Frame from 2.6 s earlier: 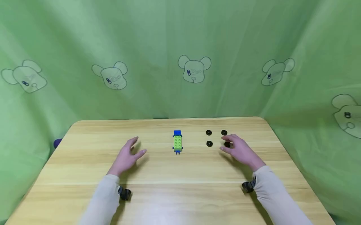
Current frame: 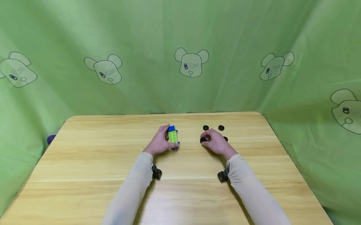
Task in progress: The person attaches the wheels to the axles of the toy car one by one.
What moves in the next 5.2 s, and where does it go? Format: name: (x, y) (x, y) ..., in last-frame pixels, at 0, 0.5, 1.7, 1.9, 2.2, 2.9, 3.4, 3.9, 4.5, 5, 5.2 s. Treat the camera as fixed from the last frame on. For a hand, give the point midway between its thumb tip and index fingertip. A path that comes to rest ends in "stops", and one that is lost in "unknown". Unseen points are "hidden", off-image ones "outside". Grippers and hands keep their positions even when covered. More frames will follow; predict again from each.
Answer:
black toy wheel: (203, 140) (200, 137) (183, 141) (182, 141) (181, 143) (180, 145) (177, 145) (178, 145) (179, 145) (179, 149) (179, 149)
right hand: (210, 139) (206, 137) (190, 142) (189, 142) (188, 144) (186, 146) (188, 143) (187, 144) (189, 145) (189, 148) (189, 148)

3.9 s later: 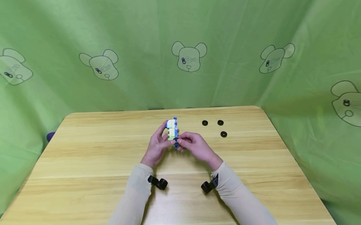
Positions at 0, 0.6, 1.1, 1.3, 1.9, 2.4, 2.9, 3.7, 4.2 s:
blue and green toy car: (173, 131) (174, 132) (175, 136) (174, 137) (171, 138) (172, 139) stops
black toy wheel: (177, 141) (178, 141) (177, 145) (177, 145) (175, 146) (175, 148) stops
black toy wheel: (223, 134) (223, 134) (223, 134) (223, 134) (223, 134) (223, 134) (224, 134) (223, 134) (215, 132)
right hand: (186, 140) (187, 141) (188, 144) (188, 143) (209, 134) (234, 131) (231, 134) (230, 133) (222, 132)

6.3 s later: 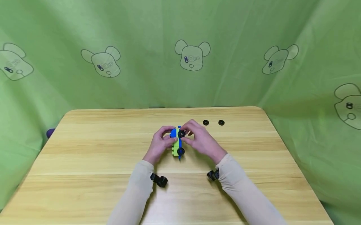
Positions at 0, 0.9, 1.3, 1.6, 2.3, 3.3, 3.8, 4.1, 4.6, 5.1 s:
blue and green toy car: (177, 142) (175, 142) (176, 142) (176, 141) (177, 142) (177, 141) (179, 141) (178, 138) (175, 133) (173, 129)
black toy wheel: (180, 151) (178, 151) (178, 152) (179, 151) (179, 153) (179, 152) (183, 150) (183, 146) (182, 140) (181, 134)
black toy wheel: (181, 134) (179, 133) (180, 135) (180, 134) (180, 135) (181, 135) (183, 132) (181, 128) (176, 122) (173, 119)
left hand: (185, 133) (186, 130) (186, 130) (186, 130) (187, 131) (188, 131) (186, 134) (184, 131) (181, 126) (178, 124)

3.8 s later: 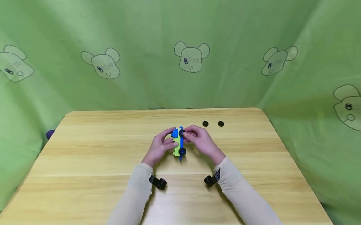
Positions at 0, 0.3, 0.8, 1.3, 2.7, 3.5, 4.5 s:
blue and green toy car: (178, 142) (178, 139) (174, 134) (173, 130) (176, 134) (178, 135) (178, 141)
black toy wheel: (182, 151) (182, 147) (181, 141) (181, 135) (183, 130) (184, 129) hidden
black toy wheel: (182, 133) (181, 129) (176, 123) (172, 120) (173, 126) hidden (184, 148)
left hand: (186, 135) (184, 132) (180, 127) (178, 125) (182, 131) (185, 137) (186, 138)
right hand: (192, 133) (194, 134) (189, 140) (189, 137) (194, 132) (197, 129) (192, 133)

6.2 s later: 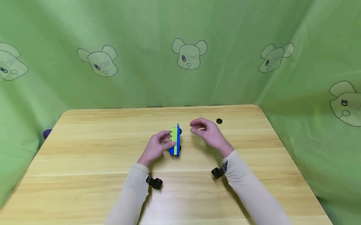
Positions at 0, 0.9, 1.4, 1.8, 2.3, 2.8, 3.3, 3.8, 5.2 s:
black toy wheel: (204, 121) (204, 121) (204, 120) (204, 121) (203, 122) (205, 124) (203, 124) (203, 125) (189, 131)
right hand: (200, 126) (213, 119) (211, 121) (211, 122) (211, 122) (213, 124) (212, 124) (210, 126) (196, 132)

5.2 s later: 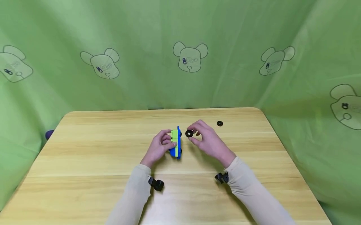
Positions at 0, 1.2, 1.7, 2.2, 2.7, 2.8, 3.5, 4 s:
black toy wheel: (189, 133) (180, 135) stops
right hand: (197, 133) (188, 136) stops

